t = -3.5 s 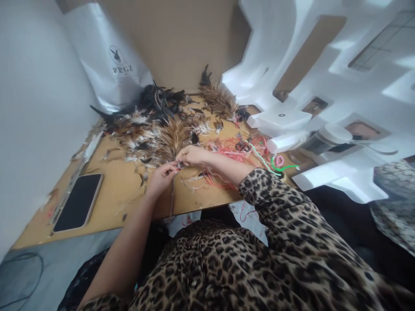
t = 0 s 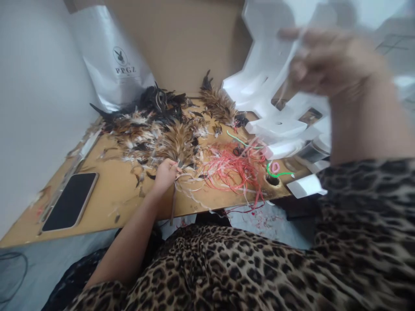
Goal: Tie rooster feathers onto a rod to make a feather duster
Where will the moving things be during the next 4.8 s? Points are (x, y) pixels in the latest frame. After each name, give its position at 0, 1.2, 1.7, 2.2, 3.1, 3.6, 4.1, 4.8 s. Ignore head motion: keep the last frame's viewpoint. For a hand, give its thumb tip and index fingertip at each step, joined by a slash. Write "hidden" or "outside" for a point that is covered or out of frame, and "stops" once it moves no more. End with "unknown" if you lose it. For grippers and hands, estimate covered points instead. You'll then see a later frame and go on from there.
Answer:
pale pink plastic twine: (241, 128) (187, 160) (234, 126) (224, 147) (203, 189) (201, 189) stops
left hand: (179, 165)/(177, 166) (177, 166)/(174, 168) (178, 166)/(175, 169) (179, 164)/(176, 167) (177, 165)/(175, 168) (176, 163)/(174, 166) (171, 159)/(168, 157) (177, 166)/(172, 162)
right hand: (342, 29)/(284, 57) (194, 155)/(193, 140) (320, 58)/(307, 64) unknown

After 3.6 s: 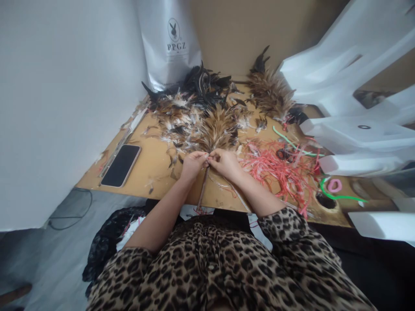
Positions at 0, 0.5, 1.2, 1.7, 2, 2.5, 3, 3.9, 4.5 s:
pale pink plastic twine: (232, 187) (231, 187) (229, 184) (228, 186) (230, 190) (229, 185) (226, 183) (230, 187) (222, 185)
left hand: (211, 154)/(207, 156) (206, 148)/(203, 145) (210, 157)/(205, 151) (205, 157)/(200, 149) (206, 157)/(201, 146) (211, 161)/(209, 154) (209, 158)/(211, 156) (208, 164)/(209, 161) (207, 160)/(208, 165)

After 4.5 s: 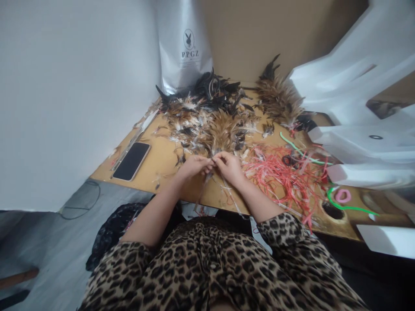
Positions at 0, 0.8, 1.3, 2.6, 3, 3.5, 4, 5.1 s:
left hand: (213, 161)/(213, 166) (213, 164)/(208, 167) (206, 164)/(205, 166) (207, 162)/(203, 165) (206, 164)/(204, 165) stops
right hand: (215, 158)/(214, 162) (212, 165)/(211, 167) (207, 163)/(207, 166) (207, 163)/(206, 165) (207, 162)/(209, 161) (217, 166)/(217, 169) (209, 165)/(208, 158) (206, 160)/(205, 163)

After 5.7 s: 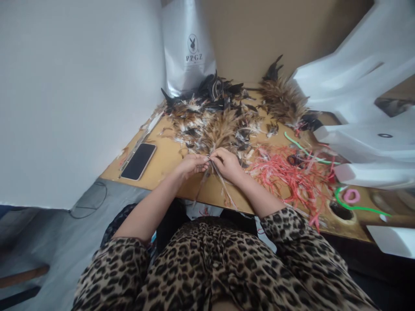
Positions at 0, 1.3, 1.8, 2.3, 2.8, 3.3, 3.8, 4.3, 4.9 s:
brown feather duster on a rod: (217, 138) (210, 138) (209, 137) (211, 137) (210, 137) (209, 138) stops
pale pink plastic twine: (222, 183) (217, 183) stops
right hand: (212, 158)/(211, 161) (208, 159)/(208, 162) (208, 157)/(207, 160) (207, 154)/(208, 158) (204, 151)/(208, 158) (205, 156)/(205, 157) (204, 155)/(207, 160) (206, 160)/(204, 162) (207, 161)/(203, 164)

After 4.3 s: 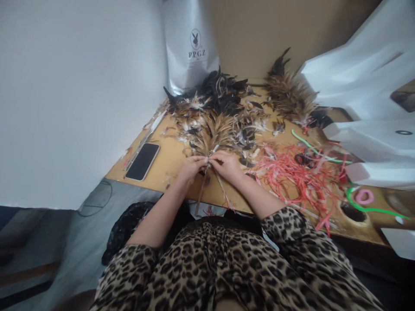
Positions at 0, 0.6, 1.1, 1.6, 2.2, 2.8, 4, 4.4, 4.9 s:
right hand: (211, 160)/(209, 162) (212, 161)/(208, 164) (212, 160)/(210, 163) (212, 160)/(209, 163) (212, 160)/(210, 162) (212, 161)/(211, 161) (213, 162)/(212, 159) (210, 162)/(213, 161) (219, 151)/(217, 154)

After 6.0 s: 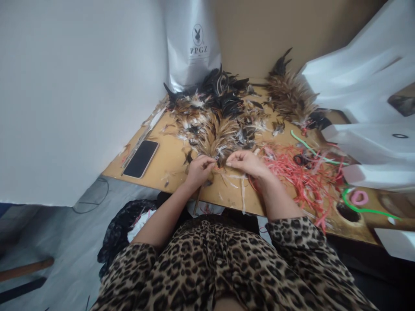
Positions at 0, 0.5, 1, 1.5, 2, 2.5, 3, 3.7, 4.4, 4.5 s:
pale pink plastic twine: (241, 179) (239, 190) (237, 184) (239, 182) (239, 182) (241, 180) (240, 182) (238, 180) (235, 192) (235, 192)
left hand: (214, 164)/(216, 163) (211, 167)/(208, 157) (213, 161)/(208, 158) (213, 163)/(207, 156) (211, 158)/(212, 157) (210, 160)/(208, 157) (215, 164)/(218, 157) (220, 157)/(218, 159) stops
right hand: (226, 164)/(229, 164) (213, 168)/(214, 167) (215, 166)/(216, 168) (219, 159)/(218, 162) (216, 164)/(215, 167) (224, 157)/(221, 161) (220, 159)/(219, 163) (224, 152)/(223, 149) (218, 157)/(215, 145) (218, 157)/(215, 145)

